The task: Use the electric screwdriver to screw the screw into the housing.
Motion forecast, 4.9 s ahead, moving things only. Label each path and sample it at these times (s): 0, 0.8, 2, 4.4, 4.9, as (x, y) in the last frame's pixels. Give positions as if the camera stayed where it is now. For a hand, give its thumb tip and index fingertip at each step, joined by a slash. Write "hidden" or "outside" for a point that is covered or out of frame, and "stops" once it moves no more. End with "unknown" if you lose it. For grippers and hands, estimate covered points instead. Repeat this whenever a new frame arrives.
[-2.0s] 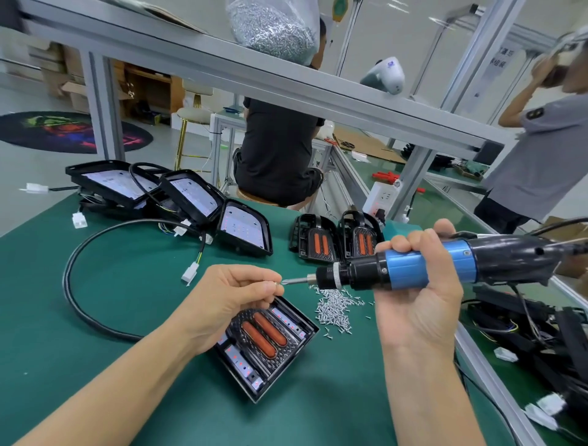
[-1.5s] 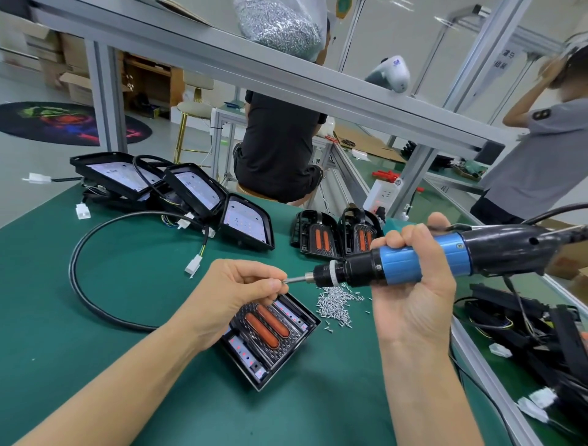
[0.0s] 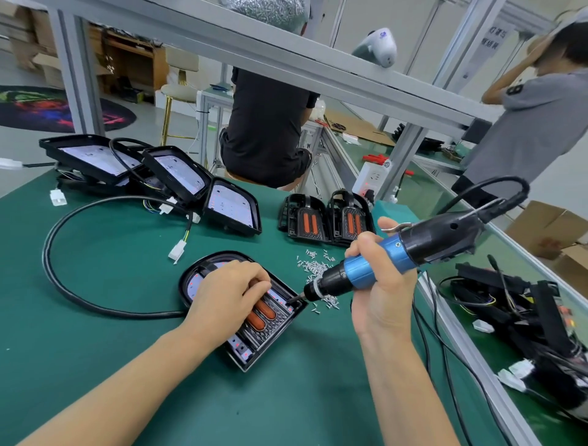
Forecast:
blue and black electric screwdriver: (393, 256) (466, 331) (455, 303) (274, 234) (384, 276)
left hand: (266, 282)/(268, 293) (304, 272)/(308, 276) (275, 281)/(273, 273) (194, 282)/(194, 289) (220, 273)/(225, 273)
right hand: (356, 238)/(380, 222) (441, 294)/(474, 294) (440, 268)/(467, 265) (231, 221)/(252, 214) (362, 249)/(380, 247)

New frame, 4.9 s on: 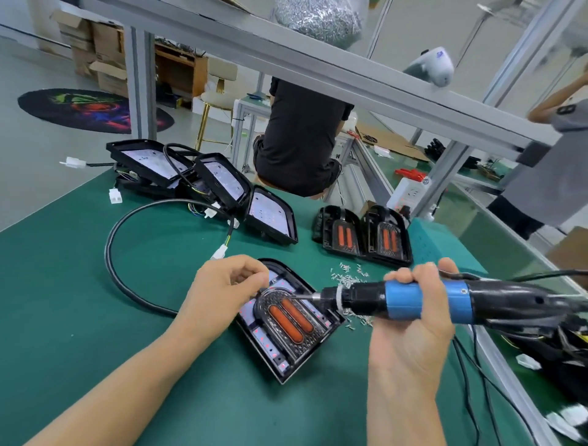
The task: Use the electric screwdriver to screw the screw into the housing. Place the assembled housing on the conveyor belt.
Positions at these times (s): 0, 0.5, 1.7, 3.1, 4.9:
blue and black electric screwdriver: (436, 301) outside (452, 349) (532, 350) (468, 346)
small silver screw: hidden (338, 297) (287, 355) hidden hidden
left hand: (264, 280)/(270, 282) (332, 301)/(343, 293) (278, 331)/(281, 336) (286, 326)/(292, 336) unknown
right hand: (413, 271)/(433, 270) (517, 290)/(532, 285) (403, 295)/(429, 276) (500, 295)/(497, 295) (292, 268)/(293, 280)

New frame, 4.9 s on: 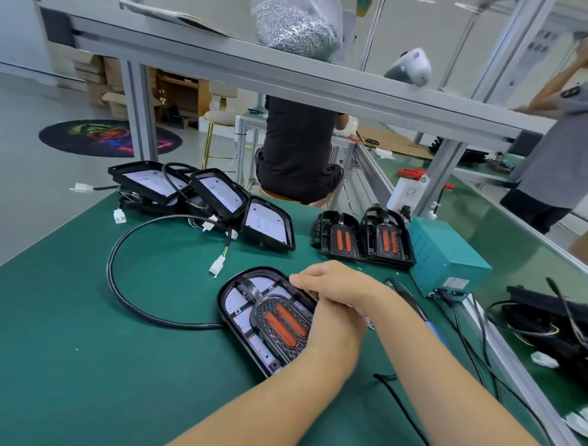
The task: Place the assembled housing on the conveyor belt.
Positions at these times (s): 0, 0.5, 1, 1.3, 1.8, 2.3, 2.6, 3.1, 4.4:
black lamp housing with orange reflectors and cable: hidden (254, 306) (287, 287) (365, 205) (276, 258) (285, 254) (309, 249) (317, 255) (331, 213)
right hand: (285, 275)/(289, 287) (310, 255)/(304, 278) (309, 273)/(306, 287) (393, 216)/(373, 219) (308, 238)/(298, 252) (315, 249)/(304, 254) (337, 252)/(323, 249) (343, 257)/(333, 253) (354, 228)/(336, 225)

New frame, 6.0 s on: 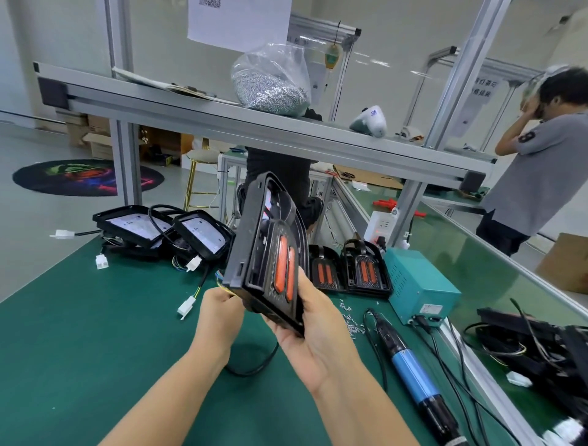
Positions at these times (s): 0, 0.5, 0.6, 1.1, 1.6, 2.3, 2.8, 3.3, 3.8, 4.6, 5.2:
black lamp housing with orange reflectors and cable: (268, 253) (268, 292) (266, 293) (321, 303) (419, 332) outside outside outside outside (507, 329) (507, 329)
right hand: (280, 265)/(259, 265) (294, 293)/(291, 314) (293, 291)/(295, 314) (346, 304)/(342, 287) (409, 341)/(416, 319) outside outside outside outside (541, 370)/(548, 339) (339, 330)/(342, 301)

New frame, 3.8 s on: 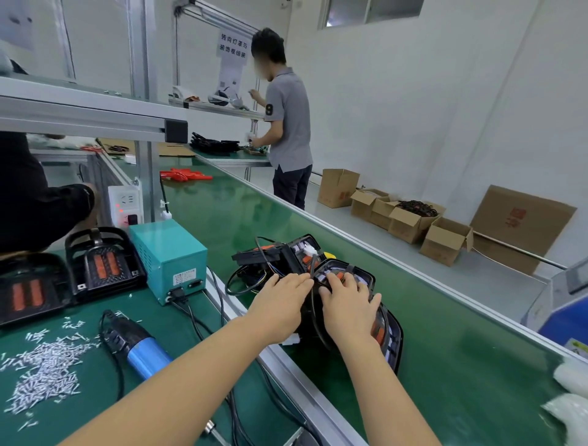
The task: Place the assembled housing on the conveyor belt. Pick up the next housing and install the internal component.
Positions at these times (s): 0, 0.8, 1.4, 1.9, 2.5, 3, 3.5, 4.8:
black lamp housing with orange reflectors and cable: (342, 290) (151, 296) stops
left hand: (292, 298)/(313, 269) (188, 325)/(218, 278) outside outside outside outside outside outside
right hand: (324, 283)/(330, 270) (252, 295)/(257, 265) outside/(9, 336) outside outside outside outside outside

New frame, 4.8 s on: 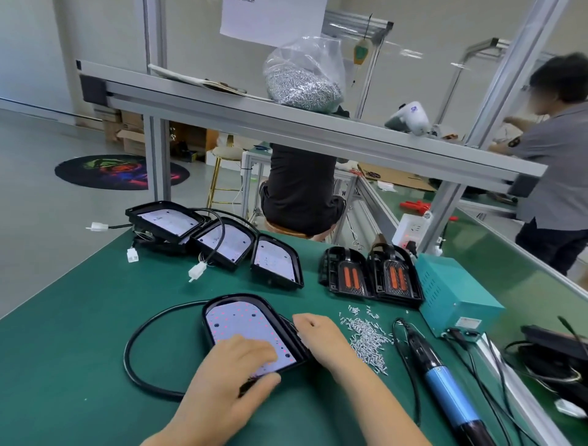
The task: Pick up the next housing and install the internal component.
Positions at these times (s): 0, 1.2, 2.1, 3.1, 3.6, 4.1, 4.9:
black lamp housing with white LED board and cable: (251, 333) (258, 340) (251, 335) (241, 349) (250, 353) (261, 359) (286, 355)
black insert with two orange reflector strips: (347, 273) (347, 269) (269, 315) (248, 342) (255, 351) (268, 355) (292, 352)
left hand: (279, 368)/(276, 360) (213, 307)/(213, 296) (227, 297)/(236, 302) (217, 294)/(243, 300) (227, 293)/(243, 293) (234, 329)/(238, 311) (313, 297)/(321, 287)
right hand: (296, 320)/(306, 331) (336, 281)/(361, 277) (264, 341)/(285, 336) (235, 374)/(266, 321) (243, 380)/(274, 321) (271, 369)/(280, 332) (428, 393)/(442, 379)

